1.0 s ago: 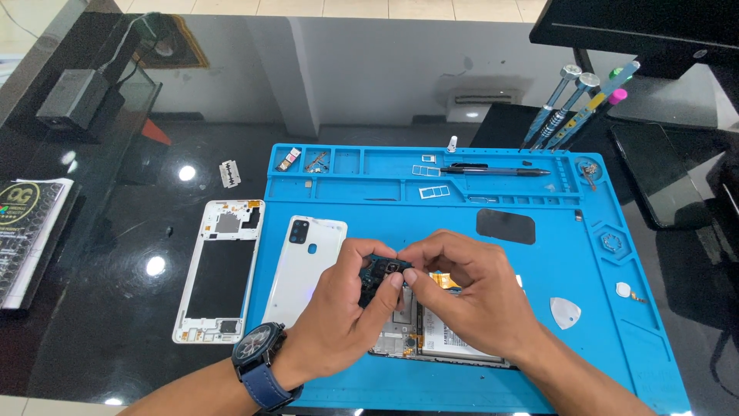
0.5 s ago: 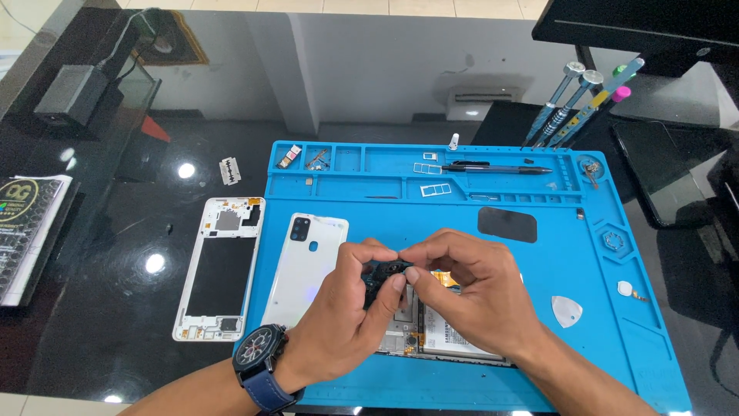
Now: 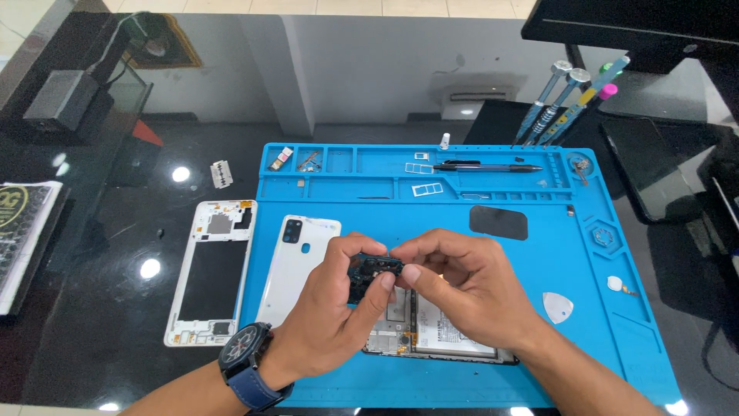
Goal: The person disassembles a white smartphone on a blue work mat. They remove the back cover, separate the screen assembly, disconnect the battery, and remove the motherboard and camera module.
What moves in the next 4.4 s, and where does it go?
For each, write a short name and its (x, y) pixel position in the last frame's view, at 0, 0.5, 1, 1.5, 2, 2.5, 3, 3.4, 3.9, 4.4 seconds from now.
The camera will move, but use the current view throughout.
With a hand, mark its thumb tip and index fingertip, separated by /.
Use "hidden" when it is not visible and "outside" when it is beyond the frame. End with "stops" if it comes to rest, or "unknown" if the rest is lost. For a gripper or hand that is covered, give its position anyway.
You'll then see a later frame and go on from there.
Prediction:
dark phone motherboard: (368, 278) (375, 281) (371, 286) (363, 278) (364, 278) (360, 277) (360, 274) (360, 273) (392, 262) (412, 265)
small black camera module: (382, 265) (388, 266) (388, 264) (422, 230) (498, 191) (575, 202) (569, 215) (563, 202) (535, 205) (552, 224)
left hand: (386, 280)/(385, 252) (397, 287)/(398, 249) (392, 292)/(400, 252) (385, 279)/(389, 231) (385, 280)/(388, 228) (381, 278)/(386, 235) (380, 277)/(383, 233) (380, 277)/(383, 233) (402, 277)/(421, 230) (414, 271)/(427, 219)
right hand: (406, 270)/(393, 254) (406, 263)/(395, 262) (408, 271)/(398, 259) (437, 240)/(432, 229) (516, 193)/(513, 192) (589, 203)/(580, 204) (579, 207)/(564, 204) (575, 199)/(559, 195) (547, 228)/(543, 207) (554, 215)/(547, 216)

